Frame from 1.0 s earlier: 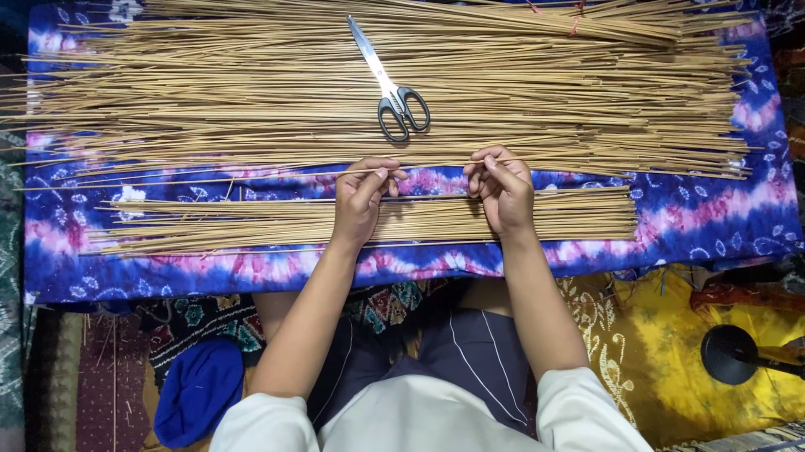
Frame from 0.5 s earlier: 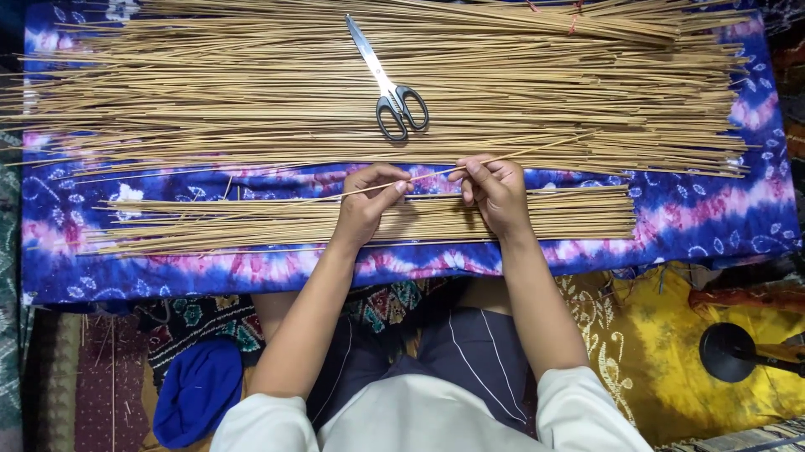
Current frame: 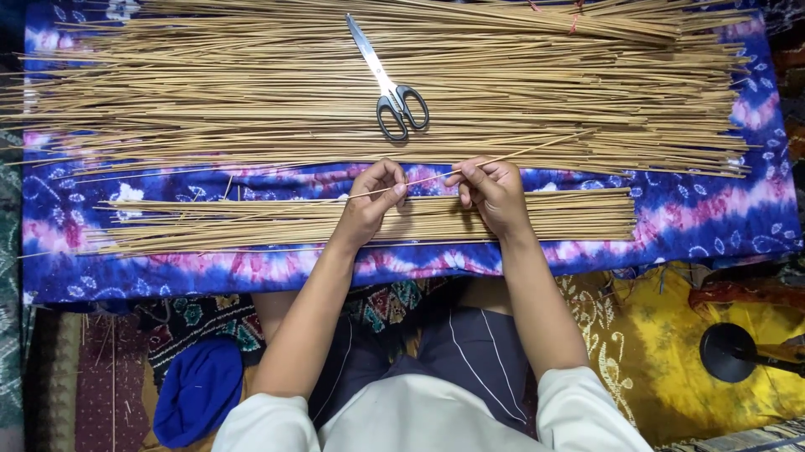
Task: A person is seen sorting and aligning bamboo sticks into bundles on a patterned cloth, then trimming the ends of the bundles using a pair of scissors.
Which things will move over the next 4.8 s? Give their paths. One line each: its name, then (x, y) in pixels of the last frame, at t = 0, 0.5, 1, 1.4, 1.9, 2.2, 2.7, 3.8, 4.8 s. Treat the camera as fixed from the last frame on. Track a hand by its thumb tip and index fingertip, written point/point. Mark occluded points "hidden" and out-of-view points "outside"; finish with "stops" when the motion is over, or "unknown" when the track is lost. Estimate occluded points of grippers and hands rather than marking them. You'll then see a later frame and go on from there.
single thin bamboo stick: (308, 205) (308, 203) (308, 203) (309, 203) (309, 205) (310, 185) (312, 177) (311, 184) (315, 208)
left hand: (405, 185)/(403, 185) (404, 183)/(396, 186) (404, 184)/(396, 187) (404, 184)/(391, 191) (405, 186)/(389, 192) (404, 182)/(384, 186) (395, 176)/(398, 160) (405, 176)/(407, 169) (410, 184)/(401, 185)
right hand: (468, 164)/(457, 164) (467, 164)/(455, 164) (467, 164)/(455, 165) (467, 165)/(456, 165) (469, 166)/(457, 165) (488, 155)/(476, 155) (497, 152)/(486, 151) (476, 162)/(463, 161) (475, 160)/(463, 164)

